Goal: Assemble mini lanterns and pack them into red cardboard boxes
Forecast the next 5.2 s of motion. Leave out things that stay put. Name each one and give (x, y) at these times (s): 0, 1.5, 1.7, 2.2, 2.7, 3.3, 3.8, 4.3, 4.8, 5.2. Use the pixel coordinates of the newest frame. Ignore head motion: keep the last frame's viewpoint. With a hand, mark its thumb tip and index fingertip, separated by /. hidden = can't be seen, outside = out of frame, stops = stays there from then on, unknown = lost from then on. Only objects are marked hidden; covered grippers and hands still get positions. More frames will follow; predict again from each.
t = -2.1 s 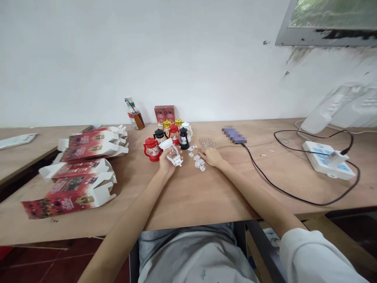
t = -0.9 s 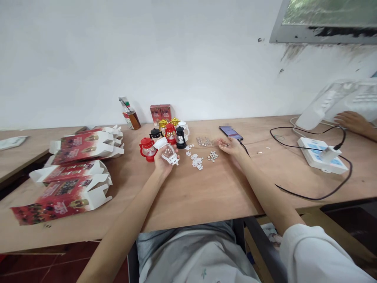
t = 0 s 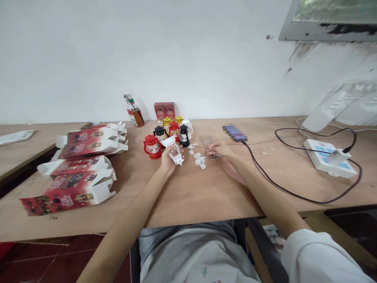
white mini lantern: (173, 151) (191, 155) stops
left hand: (176, 146)/(177, 144) (192, 163)/(193, 147) (191, 162)/(192, 146) (192, 160)/(193, 146) (191, 158)/(191, 144) (191, 159)/(192, 145) (192, 159)/(192, 145) stops
right hand: (208, 149)/(210, 147) (204, 144)/(205, 143) (203, 140)/(204, 144) (194, 156)/(193, 158) (218, 144)/(219, 140) (217, 140)/(217, 136) (213, 144)/(212, 139) (206, 140)/(210, 144) (202, 146)/(206, 146) (194, 153)/(200, 153)

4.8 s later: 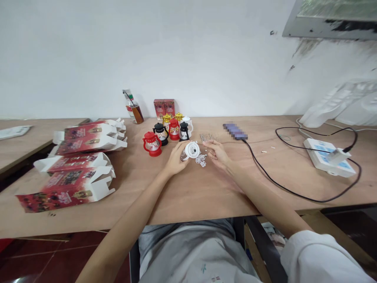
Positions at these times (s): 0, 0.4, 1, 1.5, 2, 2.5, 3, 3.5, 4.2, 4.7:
right hand: (203, 144)/(207, 144) (194, 151)/(200, 151) (195, 153)/(194, 156) (221, 140)/(221, 138) (215, 143)/(215, 135) (200, 147)/(204, 146) (197, 154)/(193, 157) (203, 152)/(197, 142) (198, 149)/(198, 146) (196, 152)/(196, 146)

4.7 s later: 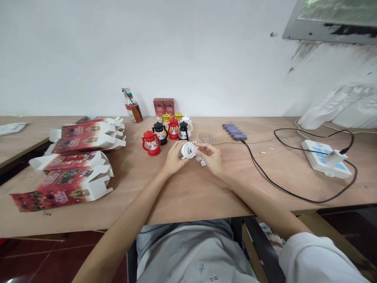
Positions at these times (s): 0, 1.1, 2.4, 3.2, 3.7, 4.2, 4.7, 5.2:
right hand: (195, 152)/(196, 146) (197, 150)/(194, 148) (195, 152)/(193, 154) (195, 152)/(194, 153) (195, 152)/(194, 154) (196, 152)/(194, 154) (195, 152)/(194, 155) (197, 155)/(190, 152)

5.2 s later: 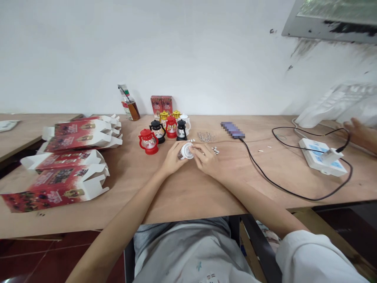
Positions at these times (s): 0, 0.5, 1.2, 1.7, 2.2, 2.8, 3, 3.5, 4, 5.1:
white mini lantern: (186, 152) (187, 151) (188, 154) (185, 152) (185, 145) (186, 146) (186, 145) (185, 147) (177, 144) (174, 141)
left hand: (191, 157)/(191, 145) (190, 156)/(191, 143) (191, 159)/(192, 146) (187, 154)/(190, 139) (188, 150)/(174, 129) (189, 151)/(174, 129) (189, 152)/(173, 130) (185, 151)/(182, 134) (177, 150)/(174, 134) (177, 148)/(169, 134)
right hand: (195, 154)/(188, 151) (196, 152)/(189, 150) (196, 155)/(193, 155) (196, 156)/(191, 152) (195, 157)/(195, 153) (194, 157)/(195, 154) (195, 157)/(196, 154) (195, 156)/(194, 154) (198, 139)/(198, 140) (191, 141)/(191, 142)

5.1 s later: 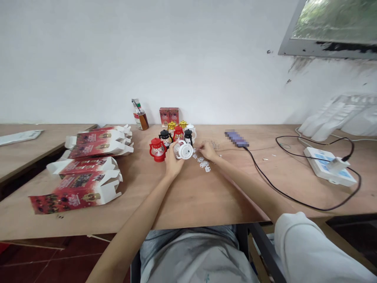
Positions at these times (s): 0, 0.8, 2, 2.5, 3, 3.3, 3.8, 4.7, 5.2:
white mini lantern: (183, 149) (189, 153) (189, 153) (190, 153) (190, 153) (190, 153) (193, 150) stops
left hand: (185, 155)/(178, 142) (190, 159)/(184, 145) (190, 159)/(185, 145) (189, 159)/(185, 143) (190, 157)/(185, 143) (189, 157)/(182, 140) (194, 160)/(193, 146) (199, 161)/(193, 153) (199, 161)/(194, 153)
right hand: (198, 149)/(198, 150) (200, 161)/(198, 163) (199, 160)/(198, 160) (199, 161)/(198, 163) (198, 161)/(202, 152) (197, 162)/(198, 155) (199, 160)/(202, 161) (218, 152)/(218, 152) (218, 153)/(217, 154)

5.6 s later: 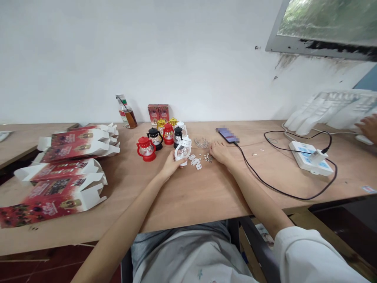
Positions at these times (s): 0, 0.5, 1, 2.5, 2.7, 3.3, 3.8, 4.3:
white mini lantern: (183, 149) (183, 149) (183, 150) (188, 152) stops
left hand: (189, 159)/(182, 152) (189, 159)/(183, 153) (189, 158)/(185, 151) (187, 156)/(187, 158) stops
right hand: (212, 148)/(212, 148) (210, 150)/(209, 147) (214, 141)/(212, 139) (212, 137)/(213, 140) (210, 138)/(211, 140) stops

